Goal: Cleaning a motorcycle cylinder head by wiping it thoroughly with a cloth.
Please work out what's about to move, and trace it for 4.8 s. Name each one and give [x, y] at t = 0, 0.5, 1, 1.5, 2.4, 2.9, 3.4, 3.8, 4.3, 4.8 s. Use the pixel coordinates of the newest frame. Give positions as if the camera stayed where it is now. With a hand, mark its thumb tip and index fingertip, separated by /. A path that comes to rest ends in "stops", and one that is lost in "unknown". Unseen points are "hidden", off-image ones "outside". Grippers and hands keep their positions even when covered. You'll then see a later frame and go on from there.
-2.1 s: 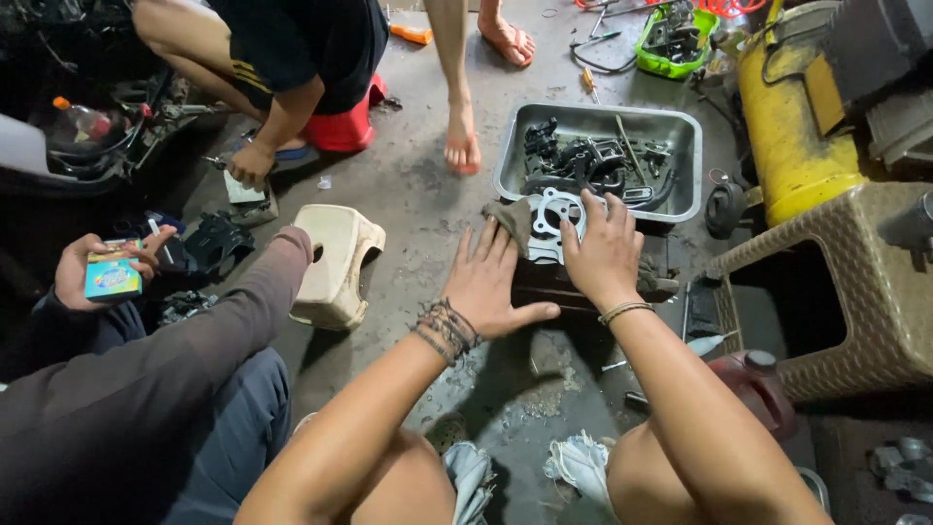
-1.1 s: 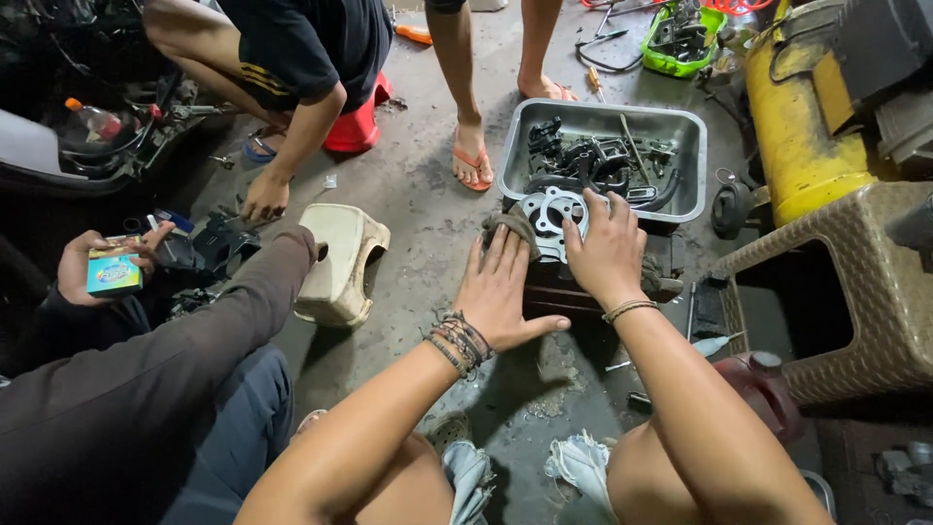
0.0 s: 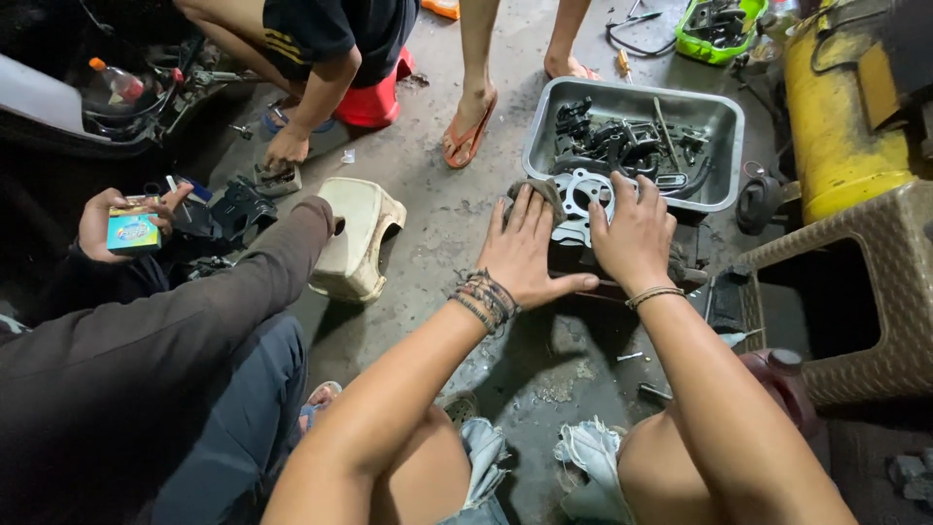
grey-green cloth rag: [535, 195] [542, 190] [544, 173] [544, 194] [547, 180] [555, 167] [557, 168] [568, 188] [560, 194] [559, 187]
silver metal cylinder gasket: [595, 197] [607, 198] [603, 200] [615, 198] [658, 213] [672, 240] [652, 228] stops
left hand: [596, 280]/[546, 205] [593, 277]/[544, 202] [600, 256]/[553, 180] [589, 288]/[545, 207] [581, 251]/[552, 187] [598, 246]/[563, 176] [605, 250]/[565, 175] [617, 308]/[595, 208] [581, 266]/[592, 219] [539, 201]/[551, 180]
right hand: [592, 208]/[616, 175] [592, 207]/[615, 174] [590, 209]/[613, 178] [591, 209]/[615, 175] [688, 201]/[685, 181] [698, 226]/[700, 210] [638, 206]/[649, 184] [615, 213]/[623, 174] [609, 209]/[619, 175] [612, 205]/[622, 176]

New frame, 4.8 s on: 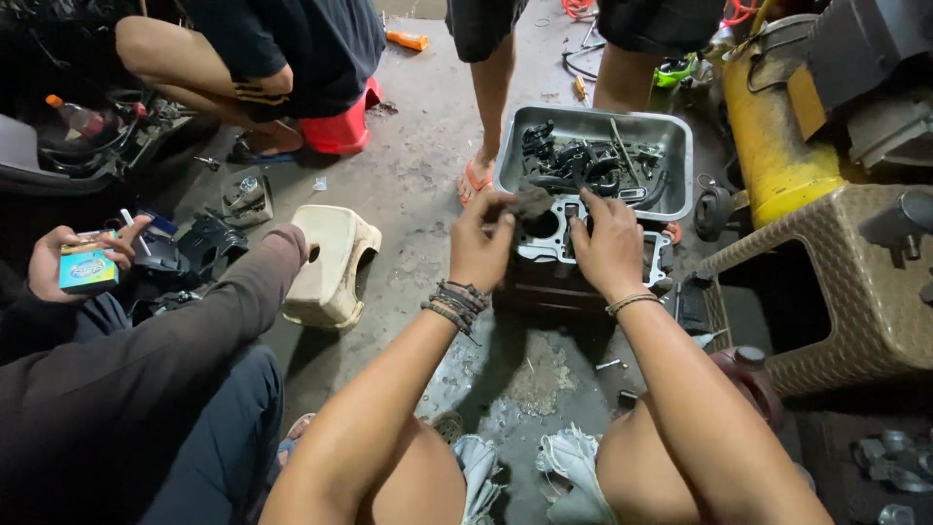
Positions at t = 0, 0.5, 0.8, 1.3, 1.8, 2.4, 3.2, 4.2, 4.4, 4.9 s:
grey-green cloth rag: [525, 206] [551, 223] [642, 227] [559, 216] [556, 218] [559, 215] [549, 211] [560, 193] [573, 199] [561, 194]
left hand: [507, 219]/[517, 200] [553, 211]/[558, 186] [523, 225]/[508, 183] [537, 271]/[517, 194] [536, 270]/[515, 193] [529, 271]/[516, 192] [531, 268]/[514, 191] stops
right hand: [575, 221]/[583, 194] [548, 229]/[550, 219] [697, 189]/[689, 171] [537, 268]/[530, 249] [545, 258]/[544, 252] [537, 259]/[537, 253] [515, 259]/[512, 236] [553, 234]/[553, 201] [592, 228]/[576, 211] [554, 247]/[552, 212]

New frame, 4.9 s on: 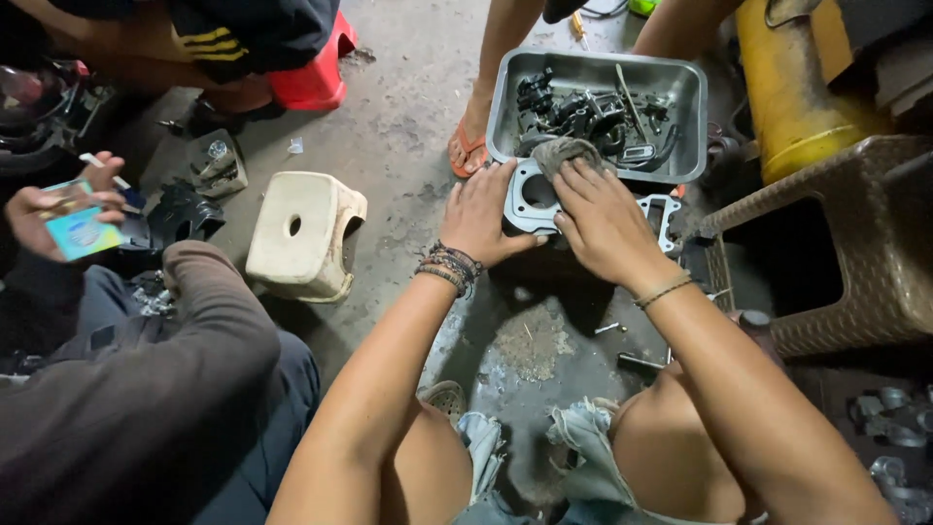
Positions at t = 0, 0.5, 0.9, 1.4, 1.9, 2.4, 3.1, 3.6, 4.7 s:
grey-green cloth rag: [567, 156] [564, 183] [570, 175] [564, 181] stops
right hand: [559, 218]/[557, 177] [587, 194]/[575, 173] [548, 241]/[563, 194] [536, 264]/[561, 210] [533, 248]/[559, 186] [536, 262]/[557, 192] [529, 254]/[554, 183] [527, 268]/[552, 193] [556, 261]/[562, 192]

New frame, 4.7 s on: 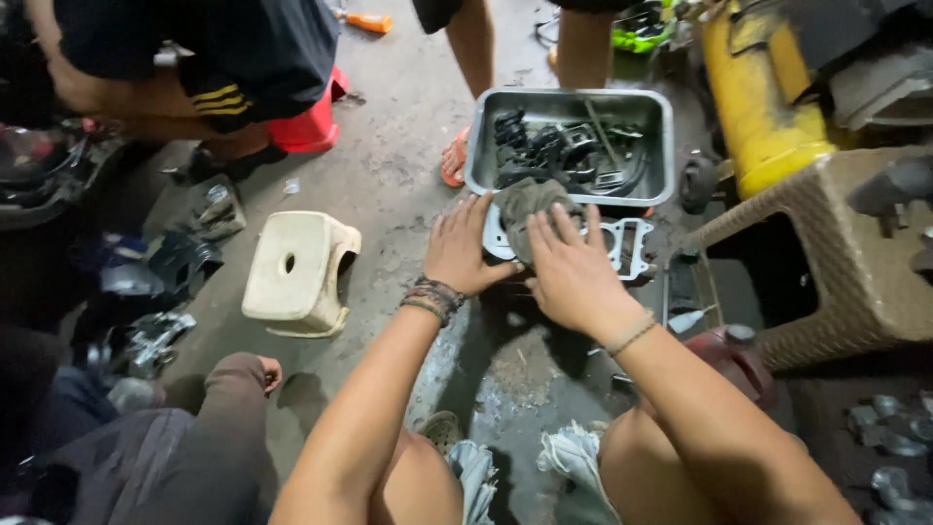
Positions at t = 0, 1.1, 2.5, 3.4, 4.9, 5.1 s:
grey-green cloth rag: [531, 206] [633, 201] [523, 217] [522, 194] [534, 227] [548, 244]
left hand: [519, 268]/[490, 189] [518, 264]/[482, 189] [505, 243]/[490, 187] [508, 255]/[484, 193] [524, 261]/[487, 188] [526, 261]/[488, 189]
right hand: [536, 284]/[535, 219] [704, 181]/[703, 143] [489, 296]/[489, 240] [489, 232]/[489, 198] [546, 246]/[544, 195] [553, 248]/[559, 200]

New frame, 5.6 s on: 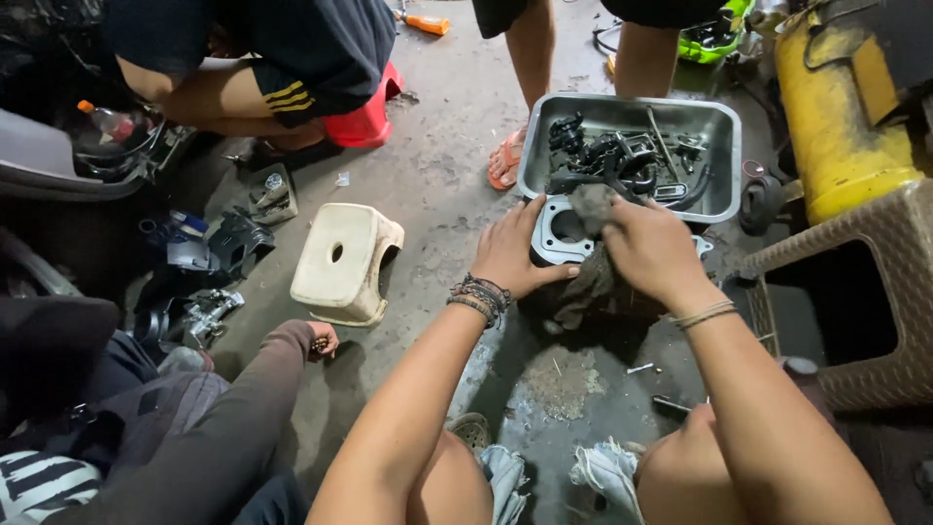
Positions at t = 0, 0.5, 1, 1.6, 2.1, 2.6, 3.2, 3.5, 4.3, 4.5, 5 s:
grey-green cloth rag: [589, 248] [671, 229] [580, 196] [619, 214] [597, 199] [605, 213] [598, 215] [591, 199] [602, 204] [612, 231] [605, 216]
right hand: [606, 231]/[609, 221] [733, 188]/[713, 169] [549, 254]/[553, 214] [643, 210]/[626, 200] [567, 248]/[573, 215] [611, 248]/[589, 226] [569, 259]/[569, 226] [564, 240]/[576, 204] [614, 217]/[601, 199] [639, 223]/[615, 211] [621, 212]/[614, 206]

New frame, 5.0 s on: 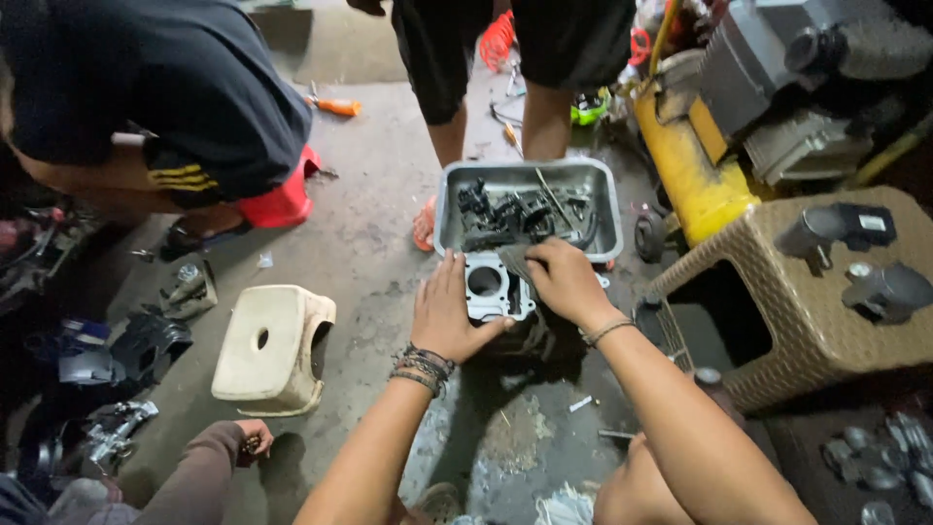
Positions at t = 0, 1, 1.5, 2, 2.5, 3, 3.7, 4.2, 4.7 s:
grey-green cloth rag: [520, 270] [525, 268] [546, 291] [543, 292] [553, 290] [524, 267] [546, 336] [506, 268] [485, 278]
right hand: [533, 265]/[527, 260] [533, 264]/[522, 259] [559, 249]/[550, 240] [548, 262]/[545, 251] [576, 242]/[575, 230] [545, 231]/[542, 222] [564, 309]/[559, 311] [519, 292]/[509, 274] [506, 288]/[500, 280]

